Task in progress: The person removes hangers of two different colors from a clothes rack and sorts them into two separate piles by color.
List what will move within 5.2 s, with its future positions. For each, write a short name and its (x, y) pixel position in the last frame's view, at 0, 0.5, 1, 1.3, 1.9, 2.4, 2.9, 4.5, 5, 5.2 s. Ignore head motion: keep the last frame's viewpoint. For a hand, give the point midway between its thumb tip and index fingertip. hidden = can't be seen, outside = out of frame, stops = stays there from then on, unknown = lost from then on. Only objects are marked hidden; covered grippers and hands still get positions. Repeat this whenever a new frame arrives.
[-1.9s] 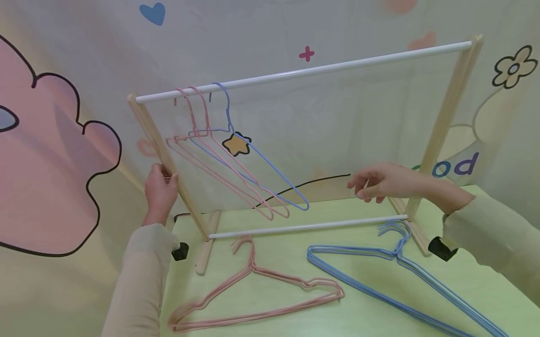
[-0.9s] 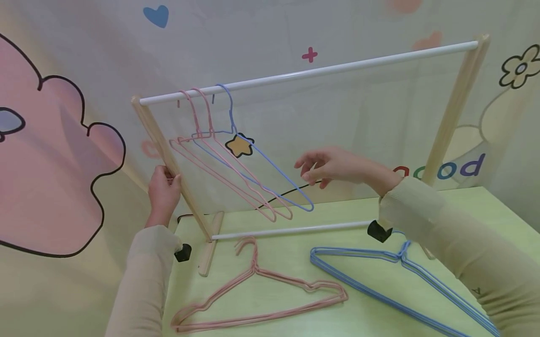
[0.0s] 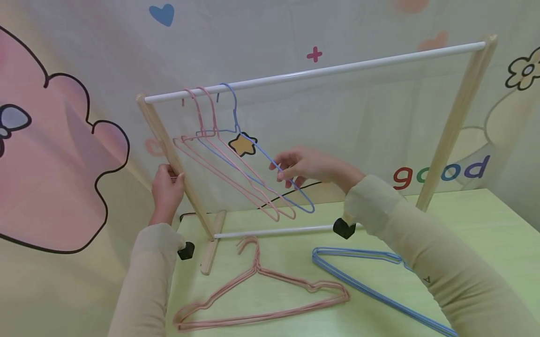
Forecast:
blue wire hanger: (247, 154) (248, 139) (280, 141) (299, 150) (335, 175) (358, 199) (381, 221) hidden (412, 282) (412, 282)
right hand: (277, 174) (285, 168) (323, 169) (345, 175) (382, 199) (403, 221) (423, 242) unknown

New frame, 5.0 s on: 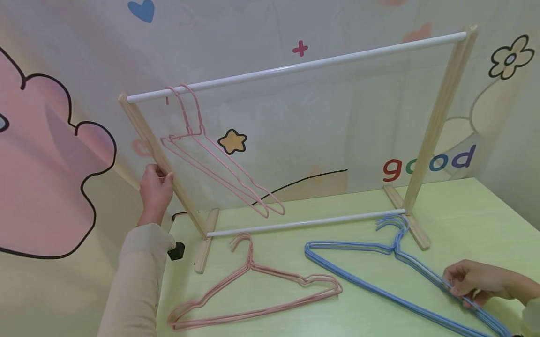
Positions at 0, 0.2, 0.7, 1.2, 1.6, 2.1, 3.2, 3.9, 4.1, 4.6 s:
right hand: (443, 283) (443, 283) (442, 277) (404, 245) (374, 220) (334, 197) (272, 174) (249, 168) stops

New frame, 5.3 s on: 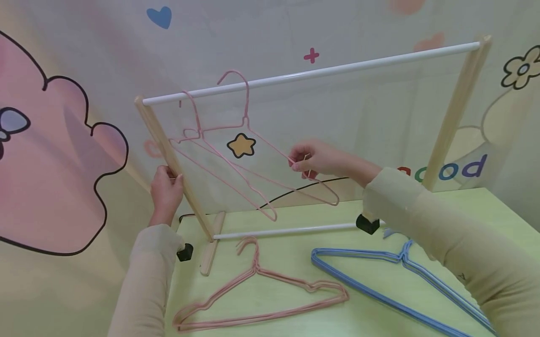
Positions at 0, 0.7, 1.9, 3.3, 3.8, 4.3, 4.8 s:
pink wire hanger: (253, 148) (289, 153) (305, 196) (257, 263) (253, 280) (254, 287) (255, 289)
right hand: (293, 169) (334, 171) (342, 205) (300, 254) (293, 266) (293, 271) (291, 262)

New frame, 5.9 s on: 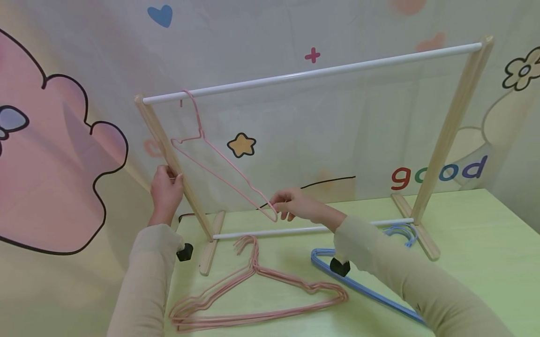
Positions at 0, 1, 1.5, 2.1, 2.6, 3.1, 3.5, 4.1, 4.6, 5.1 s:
pink wire hanger: (214, 160) (214, 160) (214, 161) (212, 148) (234, 148) (264, 148) (277, 160) (285, 198) (275, 228) (259, 256)
right hand: (274, 205) (254, 177) (244, 179) (251, 172) (282, 167) (310, 163) (324, 170) (328, 196) (318, 219) (304, 242)

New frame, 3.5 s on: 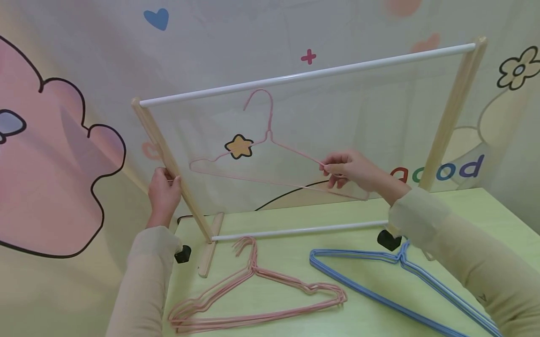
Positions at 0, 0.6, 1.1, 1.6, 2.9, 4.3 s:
pink wire hanger: (274, 161) (283, 199) (273, 229) (257, 257) (253, 286) hidden
right hand: (321, 171) (326, 196) (315, 219) (302, 243) (290, 273) unknown

